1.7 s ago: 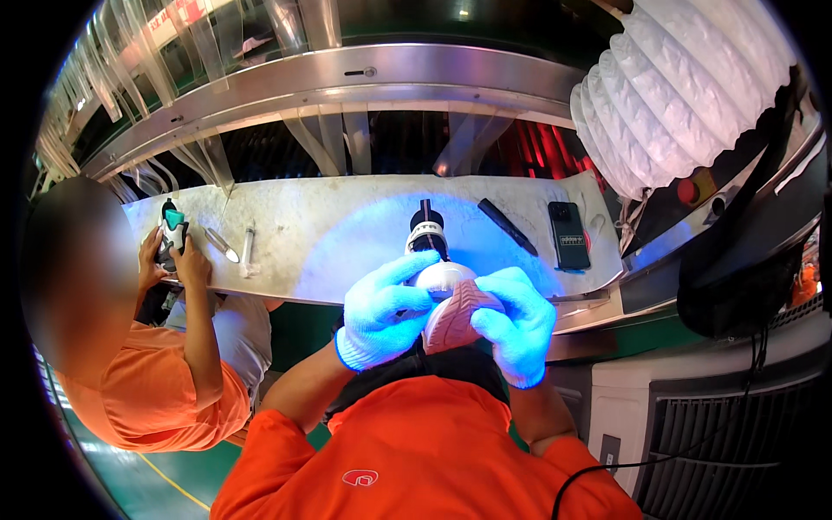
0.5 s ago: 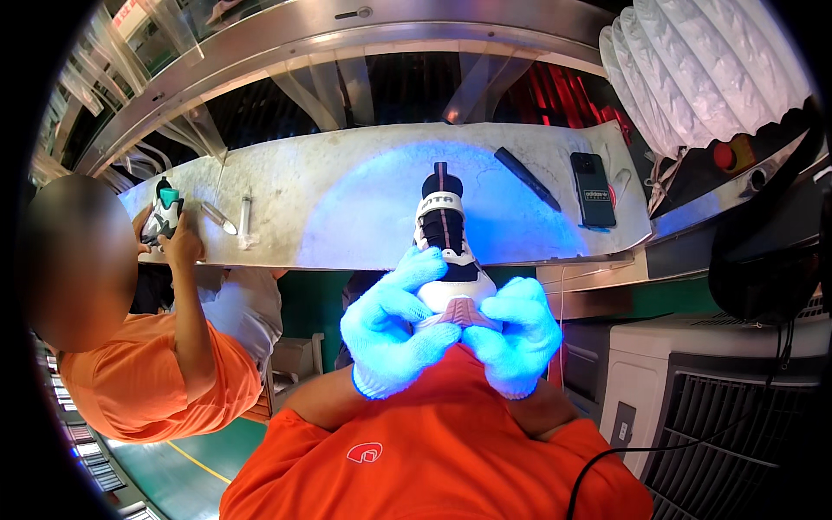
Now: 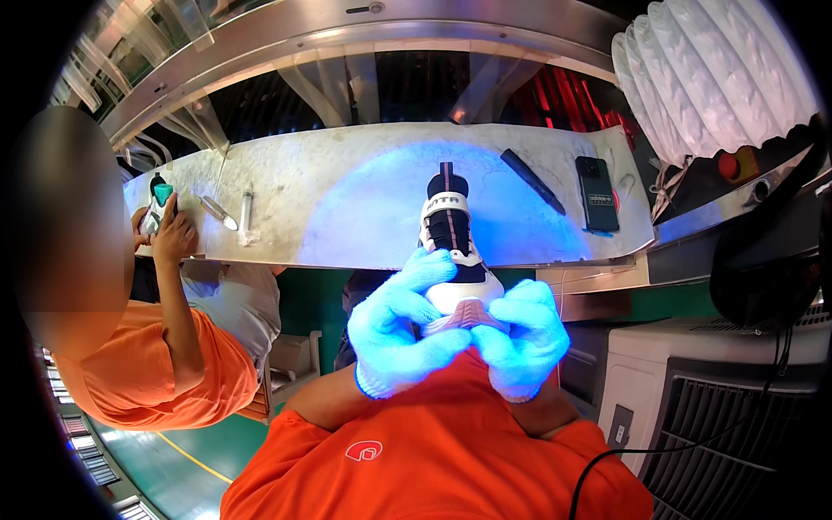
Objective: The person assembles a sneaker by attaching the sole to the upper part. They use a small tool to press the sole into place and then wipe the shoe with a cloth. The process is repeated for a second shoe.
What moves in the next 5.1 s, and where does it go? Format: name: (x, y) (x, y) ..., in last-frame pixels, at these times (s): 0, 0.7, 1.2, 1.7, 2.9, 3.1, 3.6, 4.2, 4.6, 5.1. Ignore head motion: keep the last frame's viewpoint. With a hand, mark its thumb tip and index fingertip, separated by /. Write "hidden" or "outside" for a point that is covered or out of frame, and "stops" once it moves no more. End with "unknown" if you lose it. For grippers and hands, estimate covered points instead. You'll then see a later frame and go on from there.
black, white and pink sneaker: (454, 257) (453, 252) (451, 254) (456, 245) (438, 248) (425, 247) (433, 236) (418, 241) (414, 238) (403, 232)
left hand: (465, 333)/(436, 320) (469, 328)/(434, 310) (446, 341)/(450, 272) (434, 305)/(441, 274) (409, 338)/(409, 268) (400, 317)/(404, 268) (409, 314)/(408, 258) (388, 298)/(379, 241) (383, 292)/(374, 240) (370, 280)/(363, 240)
right hand: (467, 324)/(490, 309) (479, 316)/(495, 304) (448, 328)/(488, 272) (434, 326)/(476, 268) (401, 313)/(444, 261) (387, 313)/(425, 266) (384, 308)/(421, 256) (395, 311)/(438, 251) (395, 304)/(425, 254) (367, 296)/(397, 236)

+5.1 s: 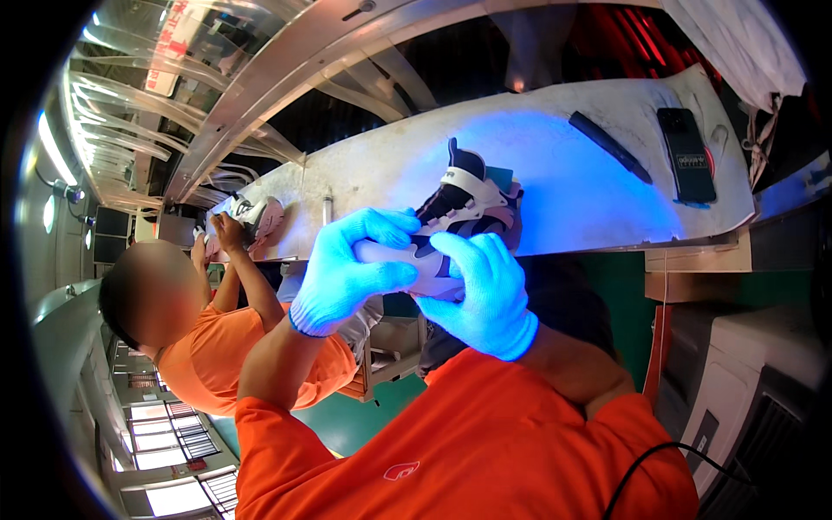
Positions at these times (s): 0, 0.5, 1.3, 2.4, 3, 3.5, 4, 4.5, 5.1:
black, white and pink sneaker: (449, 227) (458, 216) (460, 219) (470, 203) (460, 202) (445, 206) (442, 209) (449, 206) (443, 217)
left hand: (412, 280)/(409, 239) (434, 282)/(432, 218) (419, 284)/(426, 219) (436, 254)/(439, 183) (415, 254)/(422, 184) (394, 256)/(407, 185) (419, 239)/(420, 193) (430, 240)/(423, 199) (459, 203)/(431, 197)
right hand: (423, 292)/(436, 235) (425, 278)/(447, 215) (456, 277)/(483, 249) (465, 261)/(505, 218) (467, 255)/(500, 232) (457, 255)/(488, 219) (447, 256)/(470, 223) (449, 254)/(475, 221) (452, 250)/(478, 204)

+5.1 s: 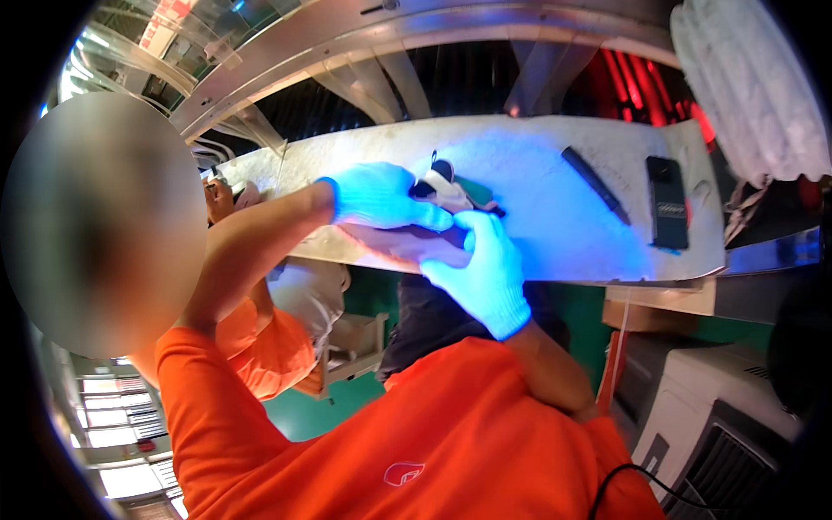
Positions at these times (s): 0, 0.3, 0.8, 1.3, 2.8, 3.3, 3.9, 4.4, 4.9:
black, white and pink sneaker: (426, 231) (515, 251) (526, 282) (429, 304) (495, 306) (507, 309) (494, 308) (483, 297) (533, 289)
left hand: (447, 223)/(416, 208) (403, 250)/(447, 221) (510, 335)/(492, 307) (444, 380)/(415, 344) (497, 412)/(487, 377) (520, 405)/(493, 366) (479, 385)/(487, 331) (479, 367)/(457, 337) (525, 363)/(547, 300)
right hand: (431, 265)/(462, 224) (503, 299)/(529, 247) (532, 353)/(576, 262) (379, 379)/(401, 315) (476, 417)/(506, 365) (494, 413)/(526, 357) (483, 387)/(517, 327) (466, 374)/(502, 322) (552, 369)/(580, 325)

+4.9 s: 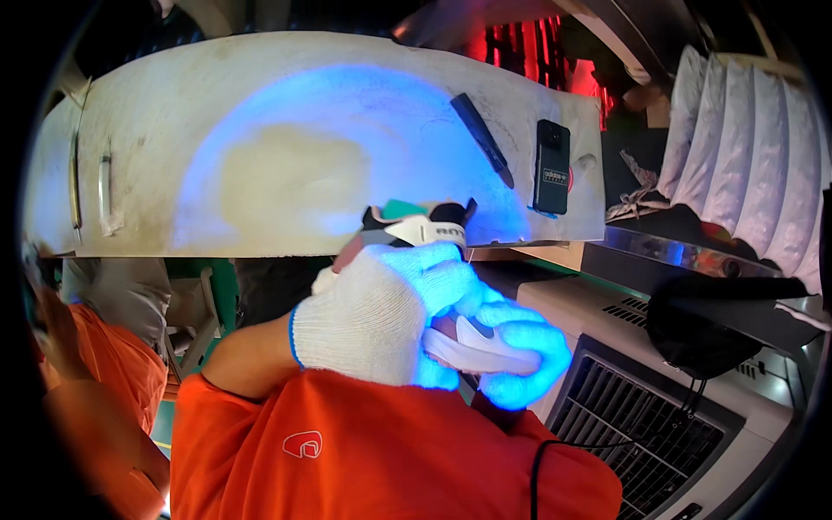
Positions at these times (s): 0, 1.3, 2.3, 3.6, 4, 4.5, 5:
black, white and pink sneaker: (435, 279) (376, 213) (379, 201) (399, 162) (438, 173) (457, 226) (445, 236)
left hand: (445, 365)/(463, 299) (340, 262)/(346, 231) (359, 266)/(373, 203) (376, 246)/(342, 121) (394, 248)/(366, 130) (386, 276)/(384, 148) (384, 275)/(375, 173)
right hand: (474, 365)/(502, 322) (400, 271)/(412, 200) (391, 245)/(385, 229) (521, 174)/(467, 70) (506, 251)/(480, 77) (568, 315)/(531, 114) (507, 343)/(529, 138)

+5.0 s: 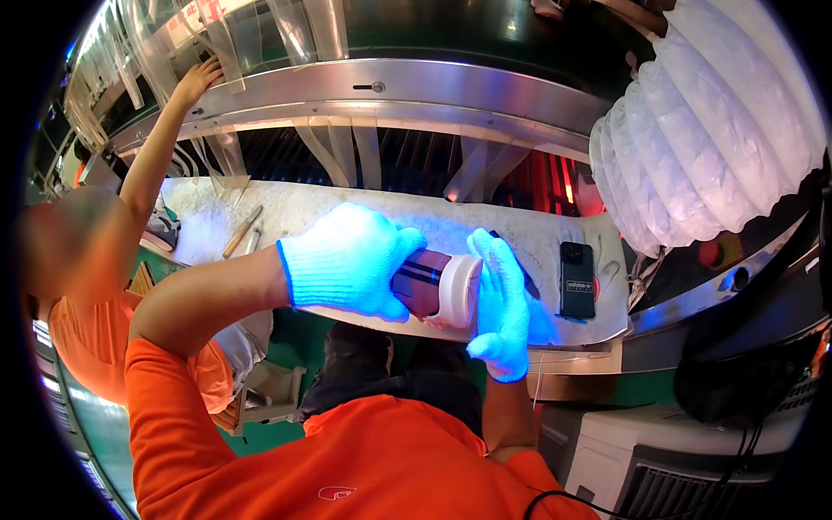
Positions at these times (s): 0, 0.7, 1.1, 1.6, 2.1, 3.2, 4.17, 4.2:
black, white and pink sneaker: (435, 287) (434, 274) (424, 287) (439, 285) (481, 282) (448, 328) (363, 303) (362, 303)
left hand: (400, 308)/(404, 256) (396, 305)/(409, 242) (389, 302)/(389, 253) (399, 303)/(402, 256) (457, 293)/(458, 258) (439, 382)/(443, 329) (363, 381)/(339, 260) (355, 369)/(331, 259)
right hand: (467, 354)/(497, 235) (469, 320)/(481, 239) (440, 301)/(465, 265) (435, 320)/(473, 250) (524, 310)/(523, 242) (488, 354)/(523, 280) (450, 314)/(500, 272) (467, 290)/(509, 255)

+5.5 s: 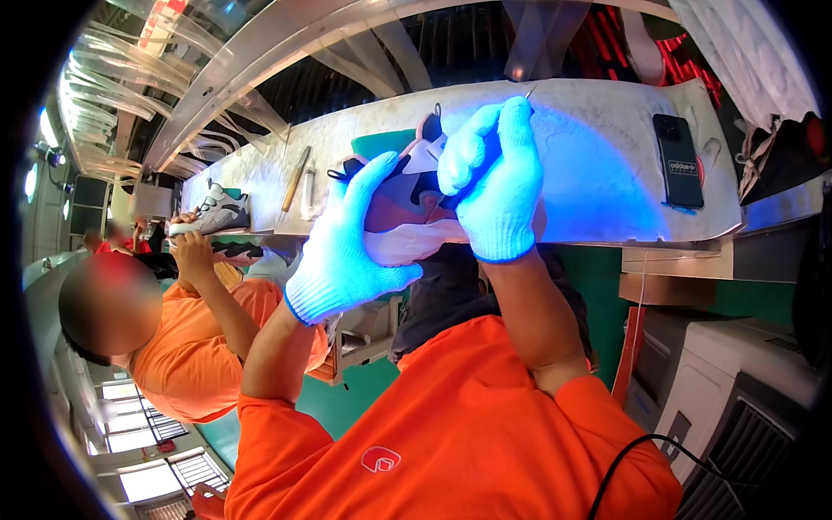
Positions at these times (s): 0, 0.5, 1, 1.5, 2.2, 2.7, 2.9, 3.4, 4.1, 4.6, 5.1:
black, white and pink sneaker: (410, 201) (408, 203) (412, 199) (416, 214) (407, 218) (407, 213) (406, 208) (405, 209) (451, 195) (449, 195) (475, 167)
black-handled pointed tool: (484, 162) (477, 156) (477, 143) (493, 169) (469, 167) (459, 163) (457, 158) (451, 169) (489, 234) (494, 230) (602, 201)
left hand: (411, 270)/(391, 157) (418, 274)/(396, 155) (421, 263)/(407, 163) (417, 279)/(388, 188) (415, 295)/(377, 194) (408, 248)/(379, 184) (403, 241)/(378, 178) (416, 247)/(366, 164) (452, 233)/(388, 154) (459, 236)/(389, 155) (480, 169)/(473, 103)
right hand: (524, 100)/(485, 134) (523, 95)/(488, 129) (514, 79)/(475, 119) (536, 108)/(500, 141) (487, 114)/(457, 144) (475, 106)/(445, 140) (463, 100)/(438, 134) (451, 118)/(432, 147) (485, 235)/(497, 165) (487, 241)/(489, 168) (601, 155)/(590, 154)

